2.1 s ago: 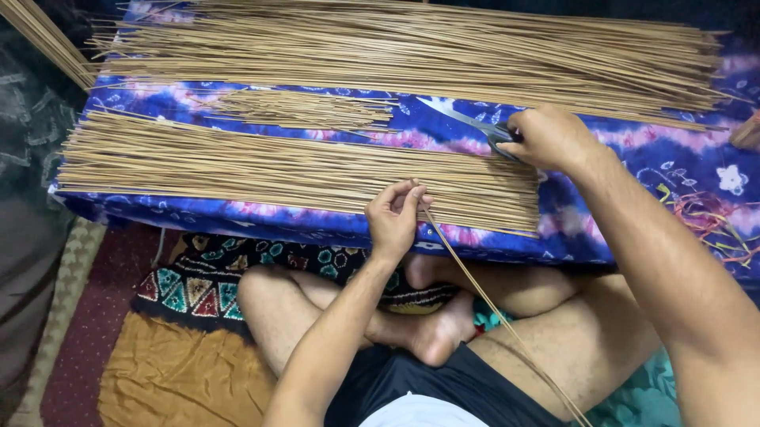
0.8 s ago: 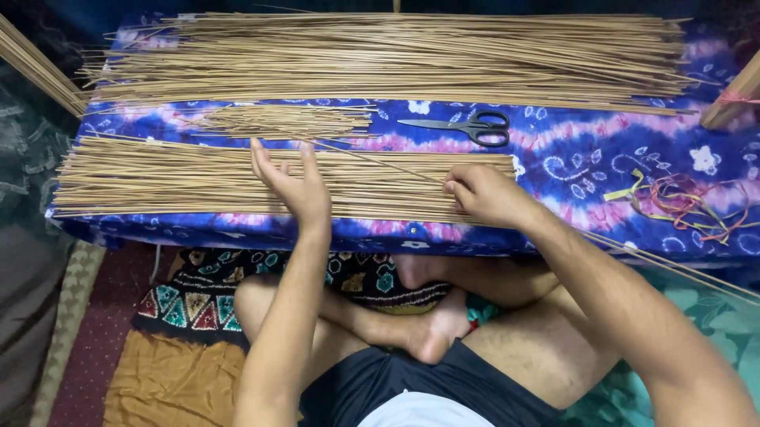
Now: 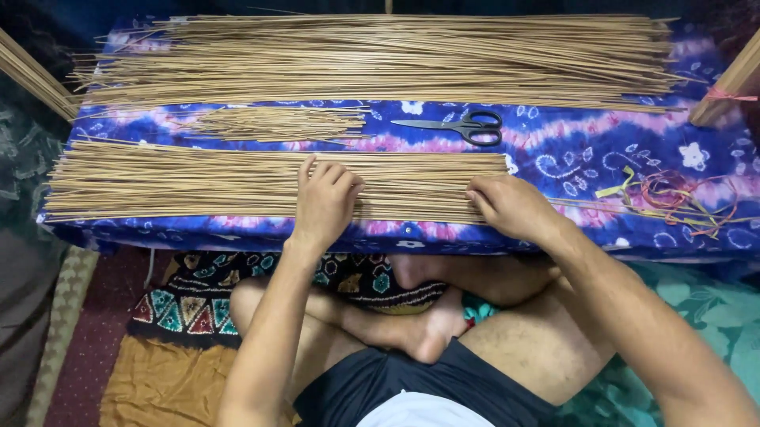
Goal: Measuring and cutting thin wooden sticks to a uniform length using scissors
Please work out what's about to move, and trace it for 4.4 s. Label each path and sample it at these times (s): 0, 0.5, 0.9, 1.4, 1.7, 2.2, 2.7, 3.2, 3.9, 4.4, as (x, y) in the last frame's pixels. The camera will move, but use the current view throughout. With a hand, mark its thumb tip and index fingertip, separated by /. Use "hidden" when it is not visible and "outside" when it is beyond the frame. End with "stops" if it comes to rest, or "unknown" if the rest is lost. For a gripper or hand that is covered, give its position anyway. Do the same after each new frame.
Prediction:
pair of thin wooden sticks: (570, 205) (579, 208) (437, 185) (339, 175) (289, 175) (284, 174) hidden hidden hidden hidden
left hand: (362, 186)/(358, 185) (403, 195)/(396, 193) (387, 187)/(383, 186) (385, 178)/(380, 177) (371, 175)/(367, 174) (362, 177)/(359, 175) (383, 192)/(373, 161) (384, 192)/(379, 164) stops
right hand: (476, 197)/(473, 198) (461, 200)/(461, 203) (470, 190)/(471, 193) (502, 184)/(496, 181) (526, 181)/(514, 175) (515, 181)/(518, 172) (493, 207)/(525, 164) (486, 208)/(522, 158) (482, 207)/(515, 163) (479, 209)/(512, 168)

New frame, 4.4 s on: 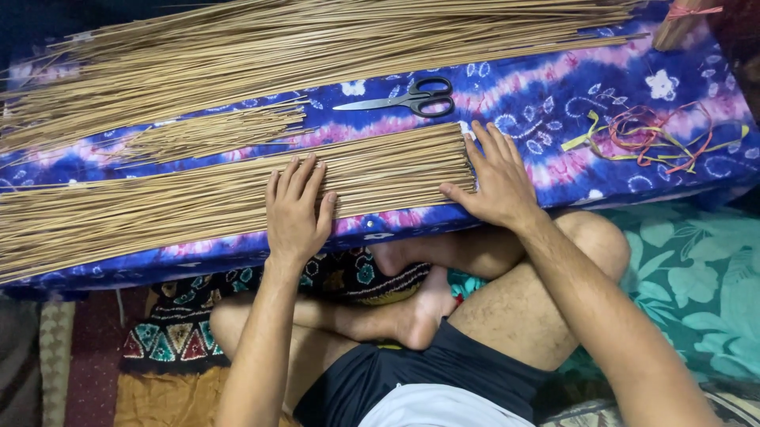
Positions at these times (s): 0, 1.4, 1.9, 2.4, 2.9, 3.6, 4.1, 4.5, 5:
left hand: (335, 193)/(325, 163) (334, 193)/(323, 165) (334, 194)/(323, 166) (334, 193)/(323, 164) (333, 193)/(322, 165) (356, 209)/(322, 165) stops
right hand: (437, 190)/(466, 138) (445, 219)/(474, 158) (451, 218)/(480, 162) (450, 228)/(476, 171) (477, 205)/(482, 189) (478, 204)/(483, 199) stops

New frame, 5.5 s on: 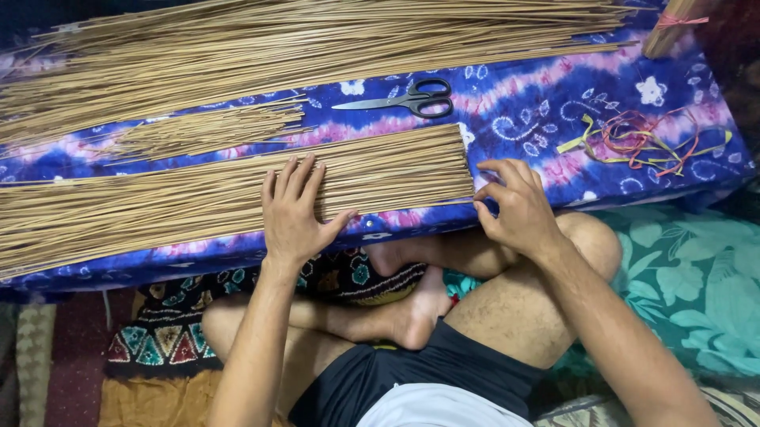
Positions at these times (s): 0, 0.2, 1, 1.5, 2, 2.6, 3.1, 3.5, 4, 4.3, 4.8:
right hand: (478, 206)/(480, 200) (479, 208)/(480, 201) (476, 201)/(479, 194) (478, 203)/(481, 198) (479, 198)/(479, 191) (481, 197)/(478, 185) (450, 212)/(474, 168) (446, 213)/(477, 163) (446, 207)/(477, 159) (440, 206)/(469, 156) (442, 197)/(468, 148)

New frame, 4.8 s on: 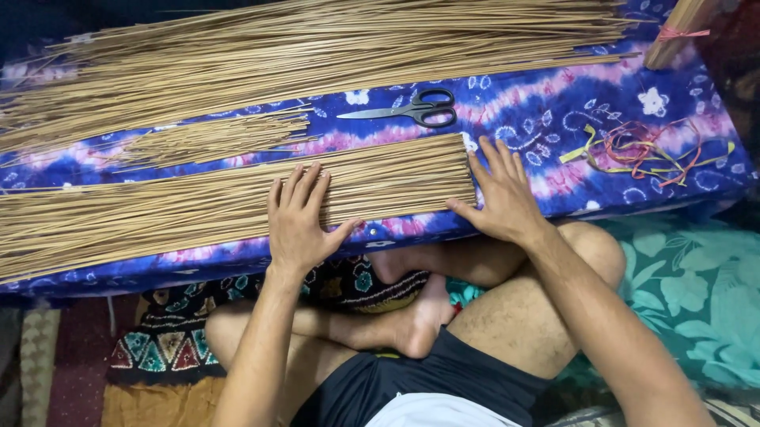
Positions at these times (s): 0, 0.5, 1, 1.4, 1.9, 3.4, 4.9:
left hand: (362, 220)/(328, 173) (362, 220)/(329, 174) (362, 220)/(329, 175) (363, 220)/(330, 175) (365, 222)/(329, 173) (330, 115)/(323, 95) (344, 79)/(342, 81)
right hand: (446, 204)/(471, 156) (447, 198)/(471, 151) (447, 181)/(473, 138) (446, 176)/(470, 133) (482, 133)/(487, 112) (453, 84)/(458, 74) (523, 45)/(524, 14)

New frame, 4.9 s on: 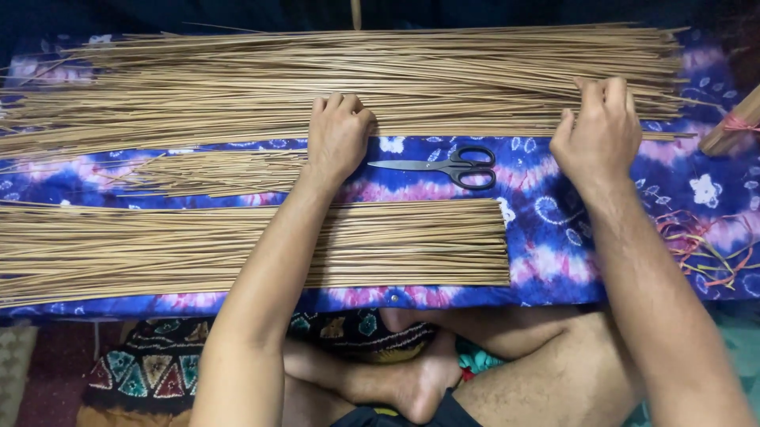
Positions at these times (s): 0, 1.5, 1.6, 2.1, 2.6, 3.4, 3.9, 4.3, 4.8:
long thin wooden stick: (344, 123) (295, 215) (289, 215) (244, 242) (221, 238) (224, 240) (220, 246) (219, 290) (217, 294)
thin wooden stick: hidden hidden hidden hidden hidden hidden (234, 246) (233, 285) (232, 289)
left hand: (374, 123)/(371, 123) (316, 212)/(314, 214) (310, 216)/(308, 219) (403, 237)/(397, 246) (386, 228)/(382, 230) (378, 245)/(374, 240) (369, 242)/(379, 242) (378, 259)/(383, 261) (378, 260)/(382, 260)
right hand: (575, 114)/(582, 82) (505, 207)/(507, 204) (511, 208)/(513, 204) (471, 240)/(467, 232) (504, 230)/(501, 223) (502, 235)/(501, 231) (514, 228)/(512, 214) (513, 228)/(530, 204) (519, 236)/(534, 209)

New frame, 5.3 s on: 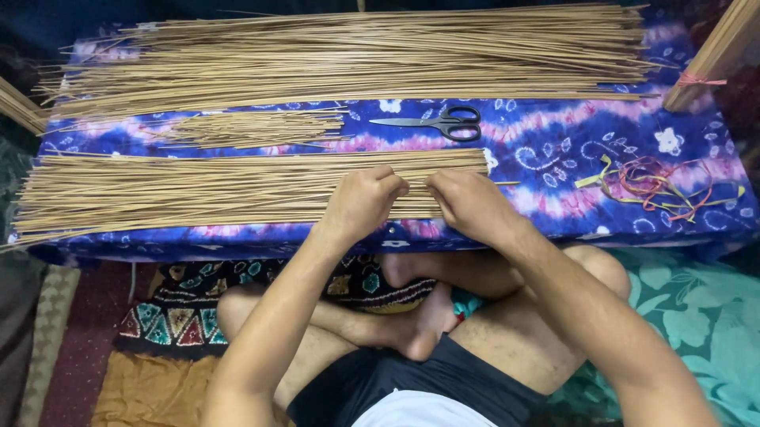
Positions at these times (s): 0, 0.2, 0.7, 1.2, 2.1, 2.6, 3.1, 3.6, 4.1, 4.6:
long thin wooden stick: (249, 199) (253, 197) (294, 184) (429, 180) (505, 206) (545, 203) (521, 238) (478, 235) (439, 248) (416, 262)
thin wooden stick: (267, 197) (289, 193) (348, 182) (488, 185) (565, 218) (606, 219) (576, 268) (514, 265) (477, 285) (458, 304)
left hand: (402, 189)/(399, 192) (393, 187)/(390, 189) (396, 183)/(393, 190) (359, 177)/(356, 179) (389, 183)/(386, 186) (359, 178)/(357, 180) (393, 189)/(388, 192) (351, 170)/(350, 160) (358, 169)/(357, 160) (342, 181)/(341, 175)
right hand: (434, 192)/(432, 192) (454, 191)/(448, 189) (422, 196)/(421, 195) (454, 187)/(453, 189) (421, 201)/(414, 196) (480, 194)/(468, 188) (440, 216)/(425, 202) (434, 198)/(417, 196) (413, 218)/(396, 209) (459, 130)/(455, 122)

